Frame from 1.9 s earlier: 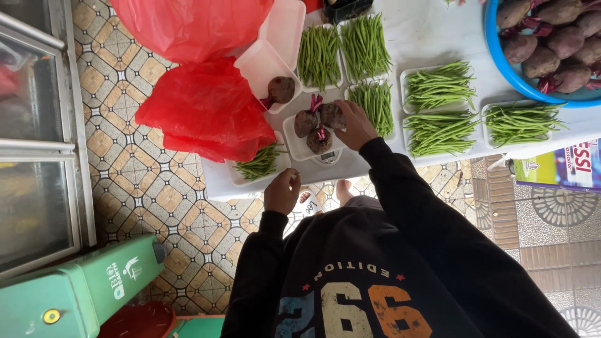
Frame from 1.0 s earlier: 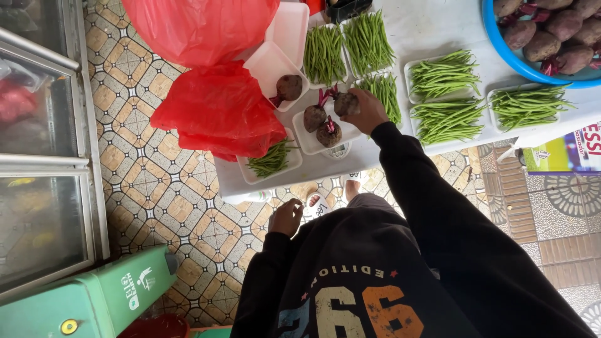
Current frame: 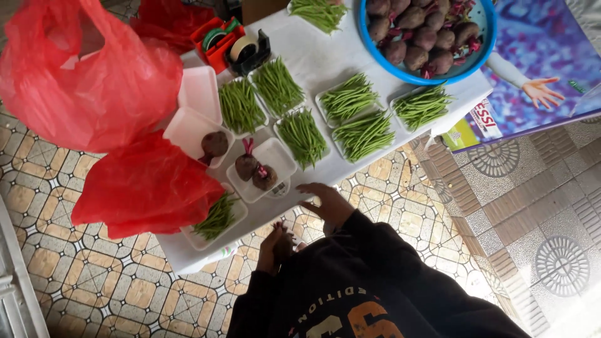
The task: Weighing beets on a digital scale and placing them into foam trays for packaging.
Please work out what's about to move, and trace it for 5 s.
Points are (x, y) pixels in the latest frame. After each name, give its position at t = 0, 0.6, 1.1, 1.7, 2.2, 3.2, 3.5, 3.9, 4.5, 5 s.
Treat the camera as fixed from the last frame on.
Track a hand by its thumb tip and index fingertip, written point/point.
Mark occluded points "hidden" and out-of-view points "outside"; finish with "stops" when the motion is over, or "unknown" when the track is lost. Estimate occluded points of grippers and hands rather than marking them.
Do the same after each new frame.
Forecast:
large oval beet with short stems: (284, 244) (277, 246) (272, 248) (253, 237) (257, 209) (229, 179) (238, 185) (243, 192) (241, 191) (247, 185)
round beet with trimmed pink crown: (265, 177) (265, 177) (265, 180) (276, 173) (283, 169) (295, 164) (292, 163) (285, 162) stops
left hand: (281, 228)/(287, 229) (292, 256)/(286, 264) (280, 239)/(271, 242) (266, 232)/(256, 232) (263, 205)/(255, 196) (232, 170)/(215, 169) (232, 176)/(224, 175) (239, 183)/(234, 180) (239, 181)/(234, 178) (244, 176)/(242, 171)
right hand: (301, 204)/(299, 188) (393, 130)/(391, 129) (276, 190)/(269, 154) (271, 185)/(275, 161) (279, 178)/(281, 157) (306, 157)/(298, 150) (297, 155)/(294, 147) (281, 174)/(285, 148) (282, 177)/(280, 150) (276, 174)/(283, 149)

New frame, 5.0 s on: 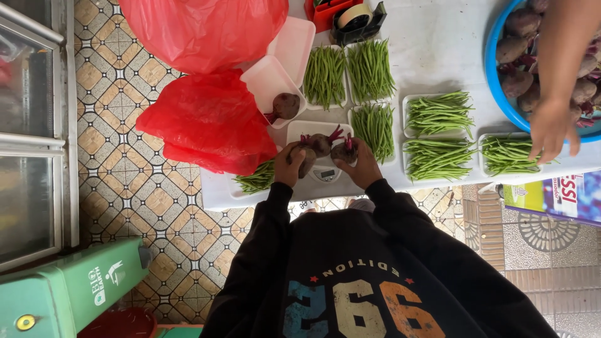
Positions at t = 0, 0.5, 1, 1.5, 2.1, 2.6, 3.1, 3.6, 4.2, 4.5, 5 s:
large oval beet with short stems: (301, 159) (300, 164) (303, 165) (316, 157) (308, 158) (270, 185) (269, 201) (343, 185) (517, 153) (539, 138) (531, 136)
left hand: (303, 149)/(302, 143) (304, 156)/(301, 149) (308, 162)/(302, 154) (325, 160)/(319, 143) (309, 151)/(306, 140) (254, 176)/(262, 161) (251, 195)/(266, 176) (328, 194)/(333, 166) (367, 214)/(361, 210) (314, 241)/(310, 242) (321, 258)/(320, 259)
right hand: (334, 161)/(351, 139) (337, 156)/(357, 129) (336, 160)/(351, 140) (329, 165)/(346, 144) (330, 169)/(358, 132) (390, 161)/(404, 146) (363, 189)/(367, 164) (337, 188)/(344, 162) (499, 147)/(528, 147) (523, 138)/(560, 125) (516, 142)/(541, 124)

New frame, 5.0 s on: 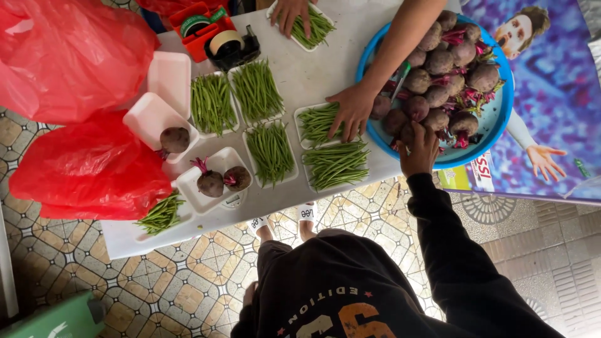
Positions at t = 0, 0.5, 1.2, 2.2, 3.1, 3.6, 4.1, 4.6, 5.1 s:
large oval beet with short stems: (411, 134) (400, 141) stops
beet with long pink stems: (210, 183) (210, 183) (210, 183) (210, 183) (214, 171) stops
round dark beet: (463, 125) (425, 141) (370, 164) (181, 203) (197, 192) stops
left hand: (262, 281)/(264, 282) (253, 291)/(253, 290) (221, 251)/(229, 243) (176, 203)/(173, 194) (210, 199)/(179, 184) (215, 205)/(175, 187) (187, 240)/(193, 242) (197, 287)/(197, 281) (207, 269)/(209, 266)
right hand: (398, 142)/(413, 123) (431, 99)/(443, 98) (385, 174)/(380, 167) (198, 195)/(213, 164) (207, 182)/(217, 159) (199, 170)/(214, 148) (261, 176)/(261, 173) (273, 195)/(271, 205) (226, 198)/(238, 169)

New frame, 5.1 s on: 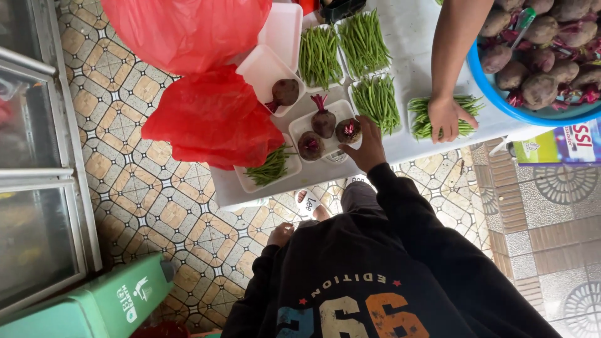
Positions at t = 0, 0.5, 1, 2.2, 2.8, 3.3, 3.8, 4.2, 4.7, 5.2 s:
round dark beet: (311, 146) (311, 146) (315, 144) (322, 165) (341, 152) (435, 147) (584, 86) outside stops
round blue basin of beets: (547, 49) (547, 49) (547, 49) (542, 47) (499, 95) stops
small brown beet: hidden outside outside outside outside outside hidden hidden hidden (562, 127)
left hand: (295, 227)/(294, 226) (305, 209)/(294, 199) (326, 159)/(307, 128) (335, 183)/(303, 158) (346, 178)/(324, 148) (403, 198)/(394, 155) (349, 200)/(341, 193) (333, 208)/(328, 204) (325, 213)/(319, 211) (324, 205)/(319, 203)
right hand: (342, 149)/(357, 119) (340, 154)/(352, 114) (345, 162)/(361, 124) (496, 120)/(486, 115) (447, 164)/(438, 159) (401, 169)/(390, 147) (536, 106)/(556, 104) (505, 73)/(529, 58) (576, 82)/(571, 81) (562, 123)/(581, 117)

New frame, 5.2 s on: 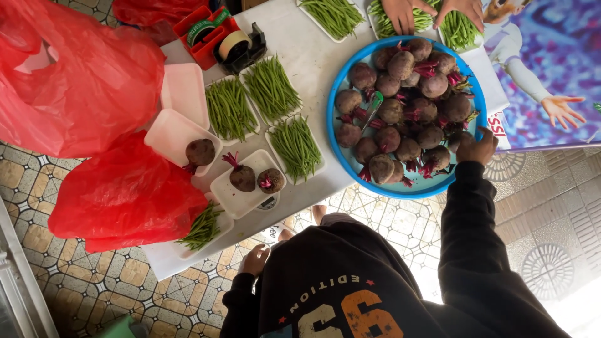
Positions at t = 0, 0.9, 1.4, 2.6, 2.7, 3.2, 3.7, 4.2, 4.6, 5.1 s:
large oval beet with short stems: (380, 167) (382, 168) (441, 148) (260, 229) (250, 233) (223, 198) (227, 198) stops
large rough brown beet: (348, 101) (348, 101) (348, 101) (348, 101) (348, 101) (348, 101) (348, 101) (336, 103) (368, 106) (378, 122)
left hand: (268, 250)/(265, 245) (267, 257)/(265, 255) (267, 260)/(266, 259) (265, 228)/(262, 215) (252, 229)/(245, 221) (234, 193)/(214, 199) (242, 193)/(213, 198) (232, 203)/(206, 202) (235, 222)/(228, 215) (235, 227)/(235, 220)
right hand: (465, 134)/(478, 126) (376, 169)/(388, 133) (446, 147)/(444, 137) (268, 234)/(248, 215) (266, 225)/(250, 206) (303, 195)/(296, 184) (315, 179)/(312, 168) (336, 106)/(355, 85) (402, 92)/(383, 92) (401, 101)/(388, 102)

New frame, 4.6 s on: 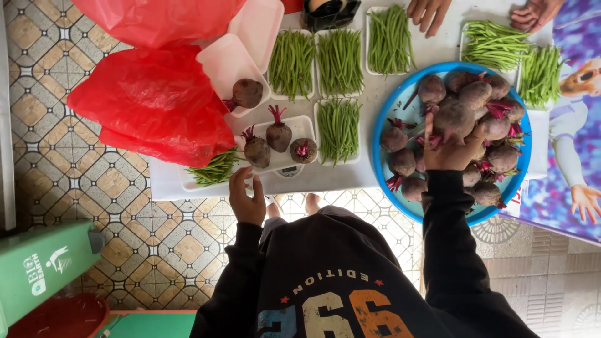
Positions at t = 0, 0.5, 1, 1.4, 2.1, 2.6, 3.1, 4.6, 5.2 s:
large rough brown beet: (454, 119) (449, 139) (432, 138) (425, 138) stops
oblong purple beet: (475, 94) (475, 94) (475, 94) (475, 94) (475, 94) (495, 86) stops
left hand: (255, 177)/(252, 166) (254, 181)/(256, 175) (254, 190)/(255, 183) (252, 175)/(253, 166) (266, 229)/(260, 238) (262, 246)/(255, 262) (252, 230)/(249, 232) (278, 190)/(271, 186) (290, 143)/(269, 125)
right hand: (478, 122)/(454, 113) (472, 129)/(453, 125) (417, 148)/(443, 127) (419, 140)/(433, 128) (463, 104)/(493, 85) (464, 111)/(496, 105) (461, 155)/(481, 151) (487, 129)/(511, 121) (299, 168)/(305, 134)

